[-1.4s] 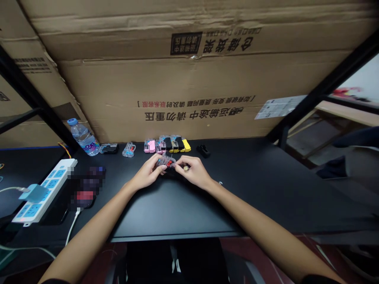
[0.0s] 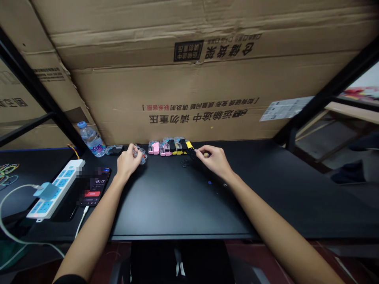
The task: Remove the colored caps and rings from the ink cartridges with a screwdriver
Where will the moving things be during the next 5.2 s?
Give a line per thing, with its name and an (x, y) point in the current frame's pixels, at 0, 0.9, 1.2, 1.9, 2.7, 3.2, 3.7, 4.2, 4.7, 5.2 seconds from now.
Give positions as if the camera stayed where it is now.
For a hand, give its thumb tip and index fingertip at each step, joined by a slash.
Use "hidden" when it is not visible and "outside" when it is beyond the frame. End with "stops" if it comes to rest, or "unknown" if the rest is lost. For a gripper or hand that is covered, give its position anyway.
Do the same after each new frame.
purple screwdriver: (206, 155) (212, 150) (214, 148) (206, 157) (195, 169) (188, 169) (184, 173) (193, 167) stops
black cartridge cap: (192, 154) (203, 152) stops
clear ink cartridge with red insert: (178, 144) (178, 144) (178, 144) (178, 144) (173, 150) (167, 161) (161, 166) (163, 169) stops
black cartridge cap: (184, 144) (184, 144) (184, 144) (184, 144) (183, 152) (176, 161) (172, 170) (175, 174) stops
left hand: (139, 152)/(138, 152) (146, 157)/(145, 155) (144, 158)/(145, 149) (146, 156)/(143, 145) (162, 161)/(163, 146) (163, 160)/(165, 156) (169, 175)/(166, 163) (173, 180)/(170, 169) (172, 182)/(171, 174) (173, 183)/(171, 174)
right hand: (197, 151)/(197, 155) (207, 151)/(208, 153) (208, 147)/(208, 149) (186, 161)/(182, 155) (184, 163)/(177, 161) (180, 168)/(177, 158) (176, 174)/(171, 166) (193, 151)/(183, 166) (179, 167)/(175, 169) (179, 167)/(175, 170)

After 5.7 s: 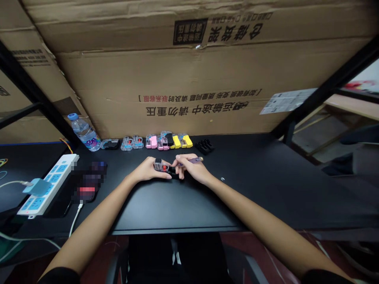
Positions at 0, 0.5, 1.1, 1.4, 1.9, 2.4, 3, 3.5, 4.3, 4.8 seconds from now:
purple screwdriver: (192, 161) (193, 160) (193, 158) (192, 162) (192, 160) (195, 159) (195, 161) (195, 160) (192, 153) (189, 154)
right hand: (174, 156)/(173, 166) (174, 156)/(175, 167) (178, 151)/(177, 162) (174, 158)/(175, 170) (174, 157)/(176, 168) (177, 156)/(177, 166) (178, 157)/(177, 166) (176, 157)/(177, 168) (179, 154)/(177, 159) (176, 156)/(174, 161)

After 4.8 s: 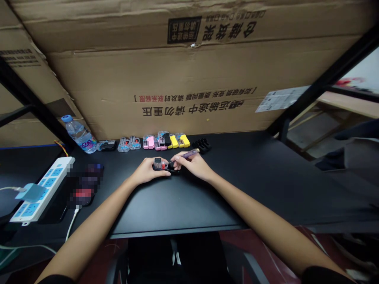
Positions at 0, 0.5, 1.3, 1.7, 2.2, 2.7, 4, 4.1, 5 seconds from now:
purple screwdriver: (187, 155) (186, 155) (185, 153) (183, 153) (183, 151) (192, 147) (188, 153) (187, 155) (187, 162)
clear ink cartridge with red insert: (160, 164) (160, 164) (161, 164) (161, 164) (161, 164) (161, 164) (155, 156) (157, 160) (158, 164)
black cartridge cap: (173, 168) (173, 168) (174, 169) (174, 169) (174, 169) (174, 169) (167, 157) (169, 161) (169, 166)
left hand: (171, 175)/(168, 166) (171, 175)/(169, 166) (171, 175)/(169, 166) (171, 175)/(171, 166) (171, 175)/(170, 162) (170, 174)/(170, 161) (162, 163)/(161, 154) (163, 166)/(163, 159) (167, 171)/(168, 162)
right hand: (174, 156)/(171, 161) (172, 157)/(171, 161) (172, 158)/(172, 162) (170, 158)/(171, 164) (172, 156)/(171, 161) (179, 149)/(177, 152) (179, 150)/(175, 153) (177, 152)/(172, 156) (176, 167)/(172, 166)

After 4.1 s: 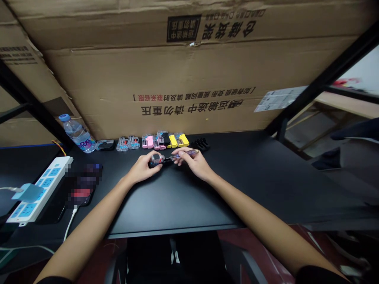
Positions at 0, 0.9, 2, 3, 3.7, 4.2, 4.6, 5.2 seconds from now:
purple screwdriver: (186, 155) (186, 162) (182, 160) (182, 161) (182, 163) (183, 165) (184, 165) (189, 159)
clear ink cartridge with red insert: (156, 159) (157, 164) (156, 164) (144, 151) (159, 154) (161, 155) (164, 159) (151, 148)
black cartridge cap: (168, 161) (168, 166) (166, 162) (156, 151) (169, 157) (169, 161) (171, 166) (173, 158)
left hand: (162, 166)/(162, 159) (166, 171)/(167, 161) (163, 167)/(165, 158) (157, 153)/(149, 150) (165, 163)/(164, 154) (164, 161)/(164, 155) (166, 164)/(167, 159) (155, 151)/(154, 149)
right hand: (176, 151)/(171, 156) (175, 166)/(171, 165) (171, 161)/(167, 164) (174, 164)/(171, 166) (171, 162)/(168, 161) (170, 161)/(169, 160) (173, 162)/(174, 166) (179, 156)/(182, 159)

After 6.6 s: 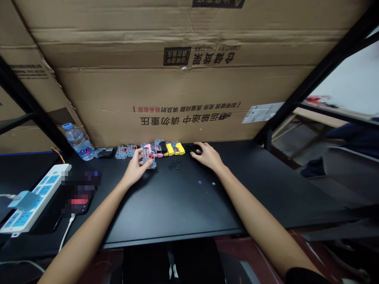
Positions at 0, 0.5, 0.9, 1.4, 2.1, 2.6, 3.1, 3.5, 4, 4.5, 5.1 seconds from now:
purple screwdriver: (198, 151) (201, 152) (200, 151) (203, 151) (172, 157) (166, 156) (174, 170) (178, 169) (176, 174) (183, 163) (182, 165)
clear ink cartridge with red insert: (148, 158) (147, 164) (146, 168) (135, 167) (121, 167) stops
clear ink cartridge with black cap: (161, 146) (161, 146) (161, 146) (161, 146) (161, 146) (162, 146) (159, 165) (159, 165) (157, 171) stops
left hand: (153, 160)/(147, 149) (151, 165)/(151, 155) (150, 164)/(150, 162) (138, 161)/(132, 168) (143, 159)/(139, 142) (146, 166)/(149, 160) (160, 170)/(161, 163) (157, 167)/(156, 159) (162, 180)/(153, 170) (165, 180)/(162, 172) (164, 183)/(164, 172)
right hand: (192, 153)/(194, 144) (196, 154)/(196, 147) (194, 152)/(192, 148) (199, 151)/(196, 150) (171, 156)/(164, 144) (166, 153)/(162, 145) (166, 171)/(161, 165) (168, 172)/(167, 169) (167, 180)/(165, 174) (176, 155)/(174, 167) (170, 157)/(172, 168)

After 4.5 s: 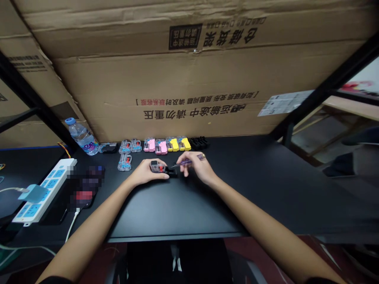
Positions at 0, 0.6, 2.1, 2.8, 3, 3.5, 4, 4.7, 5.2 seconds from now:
purple screwdriver: (189, 161) (187, 162) (186, 160) (189, 159) (184, 164) (184, 165) (187, 161) (184, 167) (184, 168)
clear ink cartridge with black cap: (162, 168) (162, 169) (163, 170) (154, 160) (149, 153) (152, 156) (154, 158) (160, 170) (159, 171)
left hand: (169, 178)/(166, 168) (168, 180)/(168, 169) (169, 180)/(170, 167) (162, 164)/(160, 157) (156, 155)/(153, 149) (159, 159)/(156, 152) (161, 162)/(160, 155) (165, 173)/(166, 164) (165, 174)/(169, 162)
right hand: (181, 152)/(179, 164) (174, 154)/(176, 165) (172, 157)/(175, 166) (177, 153)/(175, 160) (173, 162)/(168, 166) (174, 164)/(169, 169) (179, 160)/(175, 164) (172, 167)/(168, 170) (171, 169)/(167, 170)

